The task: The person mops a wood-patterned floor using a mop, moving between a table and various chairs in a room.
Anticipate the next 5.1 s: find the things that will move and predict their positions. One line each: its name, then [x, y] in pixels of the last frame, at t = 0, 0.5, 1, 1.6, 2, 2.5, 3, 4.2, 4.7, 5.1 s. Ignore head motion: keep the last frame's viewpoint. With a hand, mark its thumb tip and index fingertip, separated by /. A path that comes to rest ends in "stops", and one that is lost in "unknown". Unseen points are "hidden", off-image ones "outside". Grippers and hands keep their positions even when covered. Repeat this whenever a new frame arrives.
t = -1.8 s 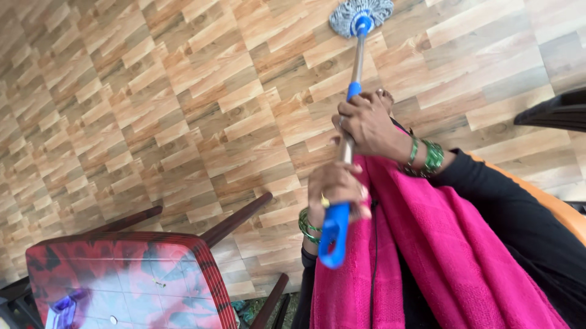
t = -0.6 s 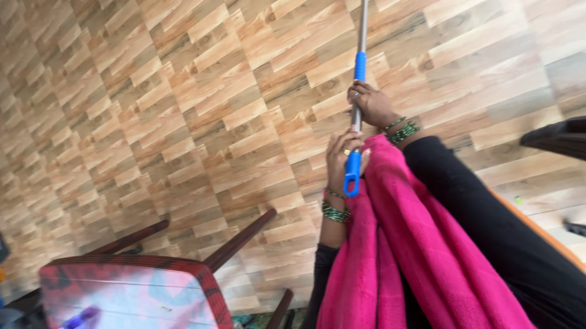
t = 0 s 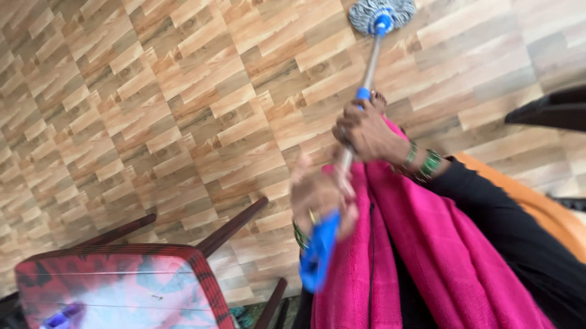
string mop with blue and steel handle: [363, 97] [359, 92] [384, 14] [377, 91] [372, 107] [405, 37] [412, 50] [446, 42] [441, 57] [426, 130]
left hand: [355, 196]/[344, 190] [337, 197]/[320, 200] [373, 103]/[364, 101] [338, 189]/[326, 173] [310, 217]/[298, 215] [363, 115]/[349, 118] [375, 121]/[368, 111] [391, 113]/[377, 112] [395, 124]/[392, 111] [349, 228]/[341, 207]
right hand: [338, 149]/[346, 139] [327, 145]/[339, 138] [369, 62]/[367, 55] [338, 136]/[352, 127] [325, 154]/[342, 149] [366, 90]/[371, 85] [376, 85]/[381, 80] [395, 77]/[407, 77] [388, 87]/[404, 82] [359, 155]/[376, 153]

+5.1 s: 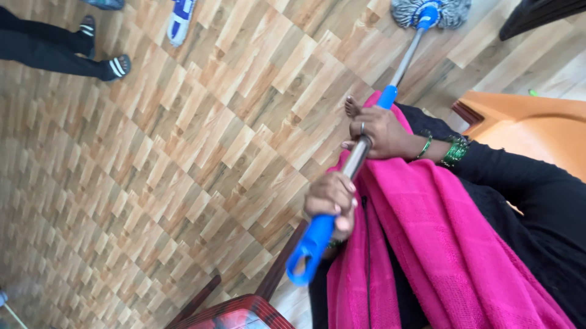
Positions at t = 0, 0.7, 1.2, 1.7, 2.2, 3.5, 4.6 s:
string mop with blue and steel handle: [387, 99] [398, 26] [409, 23] [359, 135] [315, 122] [323, 158] [286, 76]
left hand: [347, 224]/[335, 206] [354, 120]/[343, 124] [372, 99]/[370, 102] [329, 240]/[321, 241] [307, 242]/[296, 248] [346, 291]/[337, 273] [319, 146]/[310, 154]
right hand: [346, 147]/[362, 138] [366, 79]/[376, 73] [373, 67]/[385, 41] [334, 182]/[330, 174] [310, 176]/[303, 171] [325, 199]/[320, 193] [300, 113]/[302, 107]

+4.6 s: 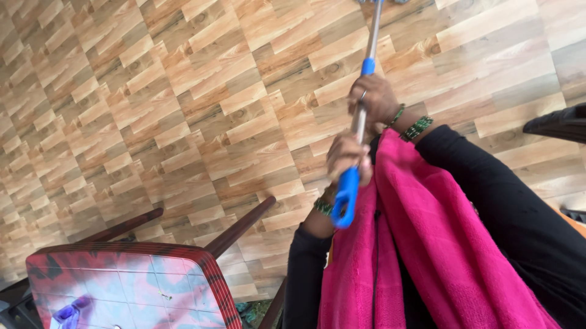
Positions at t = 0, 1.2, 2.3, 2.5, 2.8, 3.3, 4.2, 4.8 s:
string mop with blue and steel handle: [367, 69] [460, 158] [424, 84] [435, 97] [422, 148] [407, 146] [349, 90] [394, 141]
left hand: [369, 157]/[358, 161] [480, 136]/[473, 120] [449, 66]/[439, 63] [470, 78]/[464, 68] [514, 157]/[503, 131] [438, 130]/[425, 124] [372, 82]/[357, 65] [488, 150]/[472, 135]
right hand: [349, 108]/[356, 104] [505, 298]/[508, 269] [485, 160]/[498, 145] [535, 182]/[542, 172] outside [502, 217]/[516, 211] [419, 142]/[422, 137] [556, 249]/[558, 237]

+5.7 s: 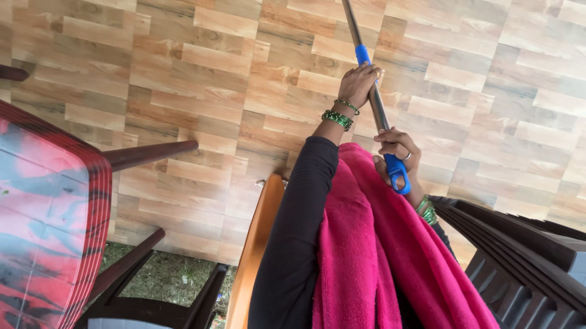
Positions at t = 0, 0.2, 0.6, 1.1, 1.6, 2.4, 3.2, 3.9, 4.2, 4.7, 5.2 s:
string mop with blue and steel handle: [363, 58] [373, 66] [385, 152] [381, 131] [348, 62] [376, 155] [306, 100] [331, 108] [360, 154] [305, 114] [199, 63]
left hand: [374, 80]/[380, 69] [389, 98]/[393, 86] [438, 185]/[435, 166] [438, 174]/[423, 161] [384, 90]/[379, 88] [432, 169]/[422, 166] [362, 114]/[356, 106] [374, 118]/[375, 103] [416, 169]/[412, 162] [360, 117]/[354, 117] [263, 71]/[256, 64]
right hand: [380, 153]/[387, 151] [411, 173]/[418, 169] [514, 282]/[528, 284] [525, 265]/[544, 272] [435, 151]/[450, 157] [571, 273]/outside [450, 197]/[464, 182] [503, 177]/[492, 163] outside/[575, 228] [457, 193]/[481, 183] [295, 97]/[303, 86]

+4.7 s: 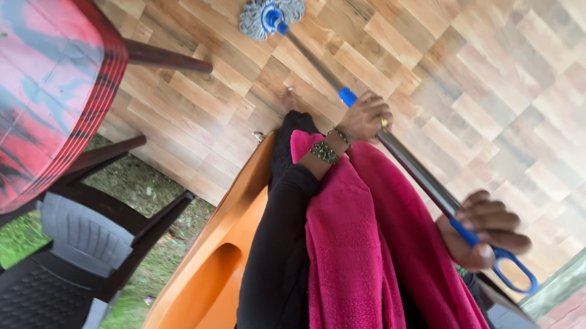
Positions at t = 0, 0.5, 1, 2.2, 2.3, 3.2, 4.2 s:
string mop with blue and steel handle: [350, 99] outside outside outside outside outside outside
left hand: [394, 123]/[389, 121] [325, 33]/[322, 23] outside outside outside outside outside
right hand: [458, 233]/[481, 233] [367, 88]/[379, 80] [278, 23]/[285, 18] outside outside outside unknown

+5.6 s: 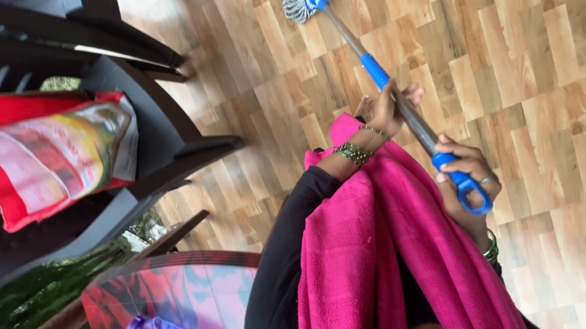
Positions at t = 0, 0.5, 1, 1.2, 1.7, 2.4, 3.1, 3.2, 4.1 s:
string mop with blue and steel handle: [375, 72] outside outside outside outside outside outside outside outside
left hand: [392, 81]/[416, 90] outside outside outside outside outside outside outside outside
right hand: [443, 166]/[450, 164] [429, 32]/[447, 13] outside outside outside outside outside outside outside

